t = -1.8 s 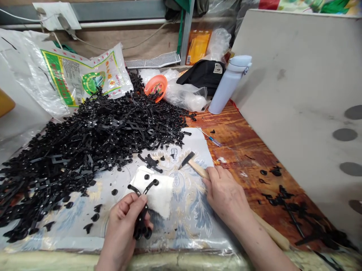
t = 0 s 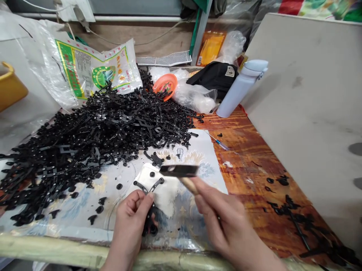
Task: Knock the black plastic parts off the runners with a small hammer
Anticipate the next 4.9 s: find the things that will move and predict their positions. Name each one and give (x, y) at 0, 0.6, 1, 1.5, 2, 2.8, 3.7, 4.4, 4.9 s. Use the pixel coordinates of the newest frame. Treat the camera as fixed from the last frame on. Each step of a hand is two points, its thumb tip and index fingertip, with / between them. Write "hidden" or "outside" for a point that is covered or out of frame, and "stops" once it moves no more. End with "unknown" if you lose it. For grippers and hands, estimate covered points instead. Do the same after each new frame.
small hammer with wooden handle: (218, 213) (212, 205) (210, 210) (213, 213) (214, 215) (219, 219) (229, 221) (235, 219) (189, 198)
black plastic scissor linkage: (149, 205) (143, 199) (134, 189) (134, 190) (134, 190) (134, 190) (134, 188) (134, 187) (130, 187)
small round black cap: (162, 181) (162, 183) (155, 201) (154, 202) (154, 202) (154, 203) (152, 202) (151, 203) (148, 205)
left hand: (155, 193)/(145, 208) (152, 189)/(144, 202) (145, 184)/(138, 195) (143, 187)/(135, 195) (144, 188)/(137, 195) (143, 188)/(135, 195) (143, 185)/(135, 195) (145, 184)/(136, 195) (143, 186)/(137, 193)
right hand: (198, 200)/(183, 175) (192, 191)/(178, 173) (197, 204)/(179, 185) (197, 204)/(180, 183) (196, 204)/(180, 184) (197, 206)/(181, 184) (196, 204)/(181, 185) (195, 199)/(180, 178) (180, 185)/(164, 168)

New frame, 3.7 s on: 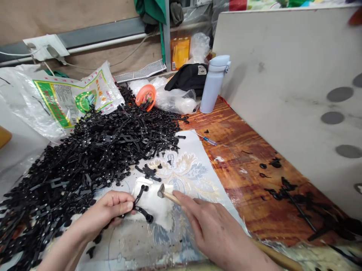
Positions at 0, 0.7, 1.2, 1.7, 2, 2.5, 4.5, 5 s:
small hammer with wooden handle: (219, 224) (218, 220) (185, 207) (192, 203) (202, 197) (216, 204) (219, 180) (211, 185)
small round black cap: (149, 218) (149, 220) (142, 224) (141, 223) (142, 223) (143, 224) hidden hidden
left hand: (136, 203)/(130, 215) (138, 201)/(131, 215) (136, 205)/(131, 213) (134, 206)/(129, 211) (133, 205)/(129, 213) (133, 205)/(127, 215) outside unknown
right hand: (192, 210)/(175, 193) (188, 207)/(170, 187) (169, 196)/(152, 181) (168, 198)/(151, 179) (177, 184)/(165, 172) (194, 188)/(182, 174) (205, 178)/(202, 167) (148, 144)/(149, 139)

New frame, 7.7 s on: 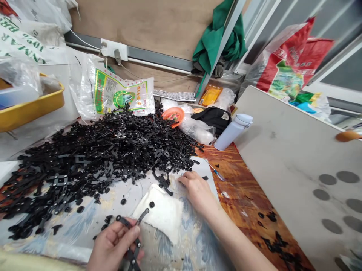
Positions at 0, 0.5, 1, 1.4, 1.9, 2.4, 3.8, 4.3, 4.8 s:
small hammer with wooden handle: (223, 216) (223, 216) (223, 216) (223, 216) (223, 216) hidden (244, 232) (244, 233) (245, 235)
black plastic scissor linkage: (133, 241) (134, 241) (135, 241) (135, 242) (137, 240) (138, 239) (160, 246) (160, 244) (160, 247)
right hand: (188, 183)/(179, 185) (166, 203)/(160, 206) (153, 168)/(153, 164) (147, 177)/(149, 173) (157, 198)/(154, 197) (189, 169)/(190, 166) (214, 194)/(213, 196) (214, 195)/(212, 194) (215, 195)/(211, 193)

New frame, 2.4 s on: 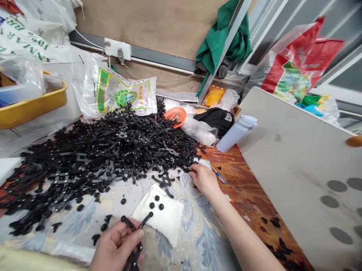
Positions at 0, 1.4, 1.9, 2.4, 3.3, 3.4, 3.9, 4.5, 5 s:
small hammer with wooden handle: hidden (241, 236) (241, 238) (242, 239) (225, 245) (217, 252) (227, 242) (234, 250) (231, 250)
black plastic scissor linkage: (136, 241) (158, 249) (158, 247) (157, 250) (155, 249) stops
left hand: (146, 229)/(140, 230) (170, 228)/(158, 231) (170, 225)/(159, 231) (170, 229)/(158, 233) (168, 223)/(158, 236) (167, 223)/(157, 234) (165, 221)/(155, 238) stops
right hand: (189, 170)/(190, 167) (214, 197)/(213, 198) (215, 197)/(212, 197) (215, 197)/(211, 195) (197, 230)/(183, 212) (195, 232)/(181, 215) (202, 220)/(189, 205) (203, 226)/(190, 209) (196, 233)/(183, 212)

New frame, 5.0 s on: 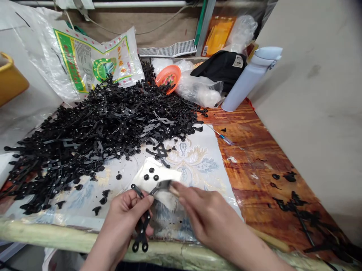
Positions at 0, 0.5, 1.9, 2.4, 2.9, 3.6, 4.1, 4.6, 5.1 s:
small hammer with wooden handle: (221, 216) (215, 214) (228, 210) (224, 212) (218, 208) (232, 209) (234, 204) (239, 207) (214, 201)
black plastic scissor linkage: (142, 217) (140, 215) (144, 214) (139, 215) (138, 212) (137, 203) (144, 195) (145, 193) (142, 192)
small round black cap: (158, 186) (158, 186) (158, 186) (158, 186) (158, 186) (160, 196) (163, 204) (162, 204) (156, 207)
left hand: (155, 194)/(145, 208) (155, 193)/(146, 205) (159, 194)/(148, 208) (154, 193)/(144, 206) (154, 192)/(143, 204) (151, 189)/(141, 205) (158, 186)/(144, 201) (158, 185)/(142, 200) (153, 188)/(139, 195)
right hand: (186, 200)/(173, 181) (183, 193)/(168, 185) (190, 194)/(176, 179) (187, 202)/(171, 188) (182, 194)/(169, 183) (200, 176)/(191, 166) (205, 180)/(192, 167) (204, 178)/(192, 166) (184, 189)/(166, 173)

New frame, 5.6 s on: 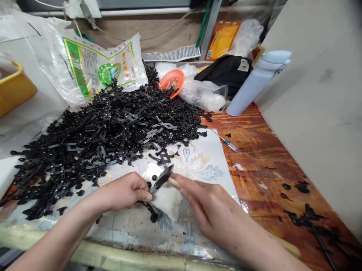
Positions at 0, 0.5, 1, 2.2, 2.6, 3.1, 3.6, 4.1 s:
small hammer with wooden handle: (225, 213) (220, 217) (208, 238) (206, 230) (205, 232) (206, 233) stops
black plastic scissor linkage: (141, 202) (140, 202) (146, 226) (137, 201) stops
small round black cap: (154, 218) (152, 219) (158, 250) (161, 208) (162, 208) (163, 209) (161, 206) (162, 209)
left hand: (154, 197)/(139, 203) (152, 198)/(139, 205) (154, 227)/(143, 238) (142, 188)/(137, 204) (143, 189)/(140, 202) (146, 190)/(138, 209) (145, 189)/(139, 203) (147, 191)/(140, 204)
right hand: (189, 196)/(170, 179) (182, 197)/(168, 187) (156, 212)/(167, 209) (184, 204)/(180, 209) stops

